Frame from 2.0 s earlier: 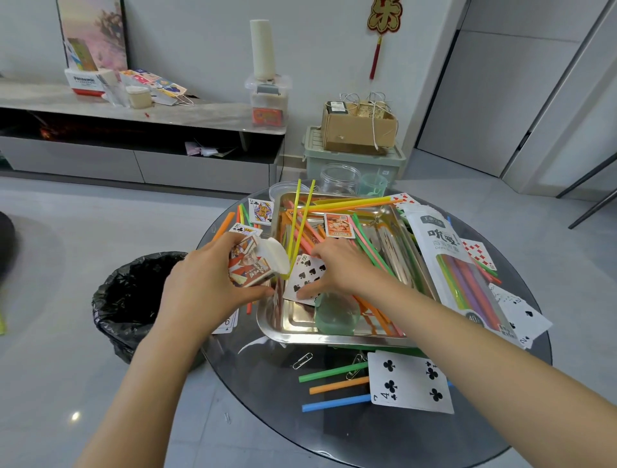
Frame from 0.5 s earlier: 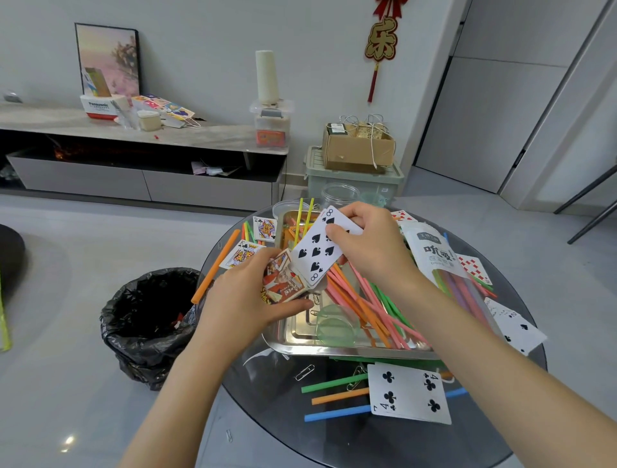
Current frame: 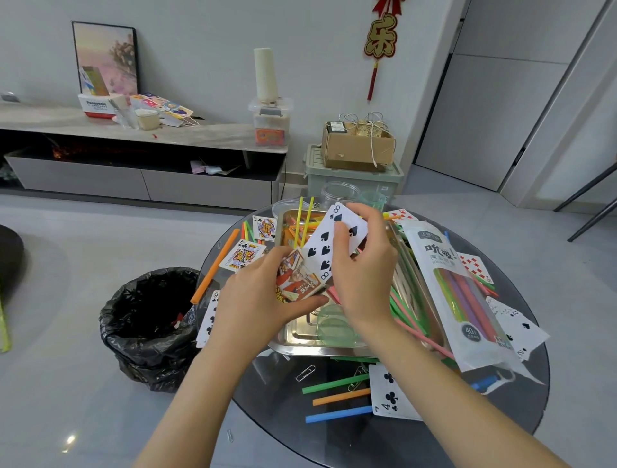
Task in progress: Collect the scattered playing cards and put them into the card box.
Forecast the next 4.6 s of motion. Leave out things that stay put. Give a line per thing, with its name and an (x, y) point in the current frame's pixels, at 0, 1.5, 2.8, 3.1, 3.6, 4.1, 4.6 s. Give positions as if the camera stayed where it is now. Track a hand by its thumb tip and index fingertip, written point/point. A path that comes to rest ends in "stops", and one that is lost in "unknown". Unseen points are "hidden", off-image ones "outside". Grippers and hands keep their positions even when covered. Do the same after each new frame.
playing card box: (296, 276) (298, 235) (280, 267) (274, 264) (272, 265) (274, 264) (251, 269)
orange picture card with blue back: hidden hidden (307, 248) (333, 220) (326, 235) (303, 245) hidden
left hand: (330, 297)/(298, 243) (320, 245)/(294, 211) (312, 287)/(283, 234) (304, 288)/(281, 235) (304, 285)/(282, 236) (307, 285)/(286, 235) (283, 287)/(258, 241)
right hand: (342, 221)/(343, 207) (344, 234)/(335, 235) (309, 234)/(310, 232) (344, 214)/(340, 206) (341, 223)/(334, 227) (317, 246)/(292, 224) (288, 266)/(263, 253)

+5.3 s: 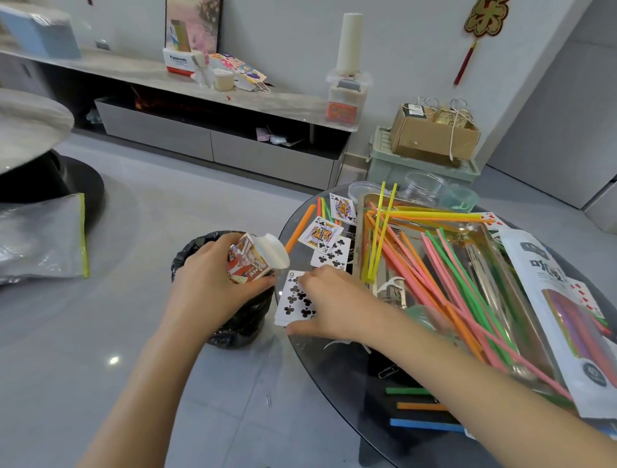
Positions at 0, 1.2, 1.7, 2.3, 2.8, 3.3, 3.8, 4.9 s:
playing card box: (248, 261) (337, 277) (377, 279) (373, 281) (370, 284) (375, 286) (377, 285) (263, 256)
nine of clubs card stacked with a jack: (296, 299) (418, 259) (471, 253) (443, 267) (434, 280) (444, 283) (435, 269) hidden
left hand: (274, 276)/(247, 232) (373, 315)/(353, 249) (402, 317)/(395, 252) (406, 319)/(397, 254) (402, 323)/(388, 254) (405, 324)/(391, 255) (411, 323)/(394, 251) (290, 260)/(284, 237)
right hand: (281, 326)/(311, 298) (423, 270)/(432, 271) (477, 244)/(480, 241) (446, 260)/(453, 233) (437, 273)/(438, 244) (435, 266)/(431, 254) (426, 252)/(426, 238) (295, 326)/(313, 286)

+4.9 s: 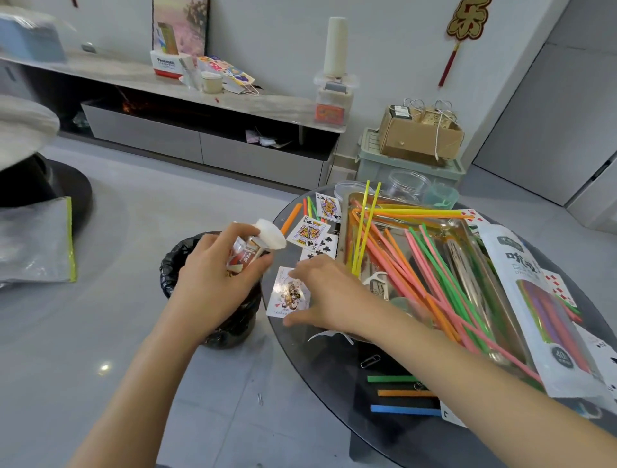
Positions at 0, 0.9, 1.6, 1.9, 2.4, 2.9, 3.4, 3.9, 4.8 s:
playing card box: (246, 252) (275, 264) (319, 267) (315, 265) (301, 257) (264, 244) (261, 233) (282, 242) (279, 250)
joker card: (289, 293) (319, 236) (356, 240) (356, 239) hidden hidden hidden hidden hidden
king of clubs card: (308, 232) (308, 232) (308, 232) (308, 232) (308, 232) (300, 229) (299, 228) (326, 204) (317, 245)
thick orange straw: (288, 223) (264, 229) (237, 268) hidden hidden hidden hidden hidden hidden
left hand: (272, 255)/(265, 233) (301, 288)/(287, 234) (343, 294)/(327, 232) (344, 292)/(326, 229) (337, 276)/(311, 229) (285, 261)/(261, 219) (280, 245)/(257, 210) (304, 256)/(282, 219) (294, 265)/(278, 226)
right hand: (279, 319)/(298, 282) (342, 215)/(339, 213) (370, 216)/(365, 214) (377, 214)/(373, 214) (326, 253)/(316, 250) (295, 250)/(306, 209) (288, 250)/(292, 208) (343, 208)/(331, 203) (314, 254)/(331, 248)

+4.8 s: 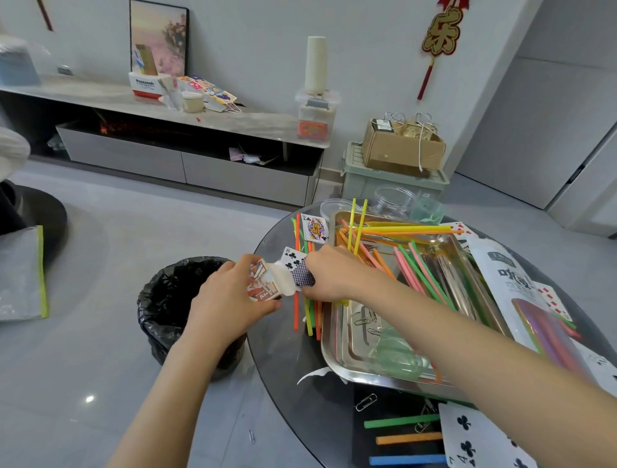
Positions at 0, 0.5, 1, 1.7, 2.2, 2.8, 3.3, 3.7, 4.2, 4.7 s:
playing card box: (263, 281) (230, 284) (235, 288) (257, 272) (343, 285) (416, 295) (411, 293) (404, 296) (416, 301) (427, 303)
king of clubs card: (304, 273) (300, 250) (280, 276) (323, 217) (403, 252) (458, 262) (464, 254) (455, 263) (465, 269) (469, 264)
eight of clubs card: (293, 262) (293, 262) (296, 254) (301, 244) hidden hidden hidden hidden hidden hidden
left hand: (280, 297)/(261, 255) (250, 300)/(228, 262) (253, 305)/(232, 266) (281, 293)/(260, 248) (382, 308)/(349, 244) (454, 322)/(442, 249) (447, 316)/(425, 262) (434, 315)/(413, 254) (452, 326)/(424, 256) (460, 327)/(448, 273)
right hand: (301, 283)/(319, 276) (311, 224)/(301, 230) (267, 275)/(277, 246) (334, 204)/(333, 201) (404, 240)/(410, 209) (464, 235)/(452, 215) (472, 226)/(483, 211) (464, 244)/(469, 210) (471, 248)/(464, 207) (457, 236)/(453, 206)

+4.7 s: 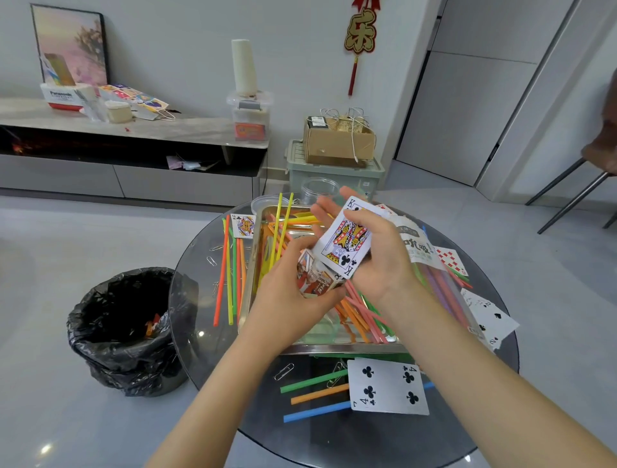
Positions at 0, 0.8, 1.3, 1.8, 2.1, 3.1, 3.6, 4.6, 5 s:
playing card box: (316, 274) (324, 278) (324, 279) (317, 279) (319, 277) (316, 274) (320, 278) (312, 271) (332, 290)
king of clubs card: (351, 236) (375, 229) (370, 229) (370, 228) (376, 225) (373, 238) (378, 228) hidden hidden
eight of clubs card: hidden (355, 265) (352, 269) (343, 267) (341, 258) (334, 262) (338, 247) hidden hidden
left hand: (347, 290)/(328, 246) (358, 297)/(330, 248) (359, 300)/(333, 246) (356, 298)/(328, 240) (354, 292)/(328, 238) (354, 293)/(325, 238) (354, 296)/(326, 240) (344, 288)/(325, 235) (360, 301)/(350, 270)
right hand: (337, 213)/(333, 188) (349, 217)/(348, 221) (345, 207)/(348, 220) (354, 197)/(355, 208) (356, 196)/(363, 204) (351, 210)/(362, 210) (358, 203)/(371, 203) (330, 262)/(313, 236) (394, 305)/(380, 298)

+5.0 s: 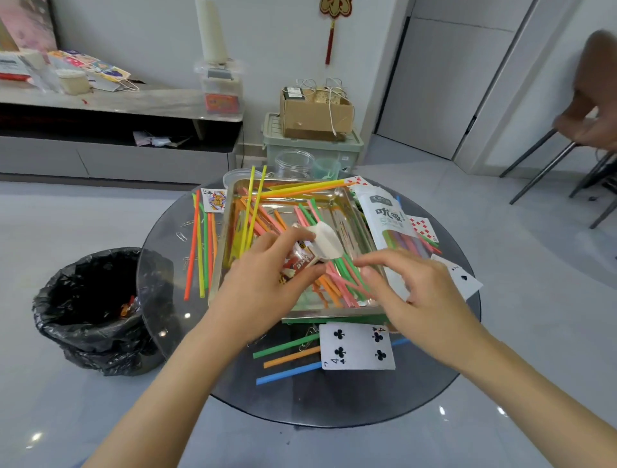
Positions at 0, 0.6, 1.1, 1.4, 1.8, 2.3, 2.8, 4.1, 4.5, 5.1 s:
playing card box: (300, 258) (290, 291) (294, 294) (299, 295) (298, 292) (294, 280) (297, 285) (422, 236) (421, 238) (420, 258)
four of clubs card stacked with a seven: (357, 346) (353, 342) (358, 325) (373, 272) (363, 273) (349, 252) (349, 247) hidden hidden hidden
small stack of spade cards: (458, 277) (458, 277) (458, 277) (458, 277) (458, 277) hidden hidden (449, 279) (456, 291) (470, 297)
left hand: (327, 267)/(318, 237) (315, 311)/(300, 241) (320, 328)/(298, 247) (330, 326)/(310, 252) (331, 322)/(309, 249) (329, 308)/(304, 237) (336, 312)/(312, 235) (442, 256)/(444, 210) (435, 258)/(428, 206) (447, 282)/(426, 219)
right hand: (360, 268)/(347, 263) (356, 368)/(354, 319) (402, 343)/(390, 332) (411, 278)/(389, 262) (375, 287)/(362, 255) (365, 245)/(361, 209) (358, 222)/(338, 191) (437, 292)/(440, 264) (436, 296)/(453, 269) (445, 297)/(470, 292)

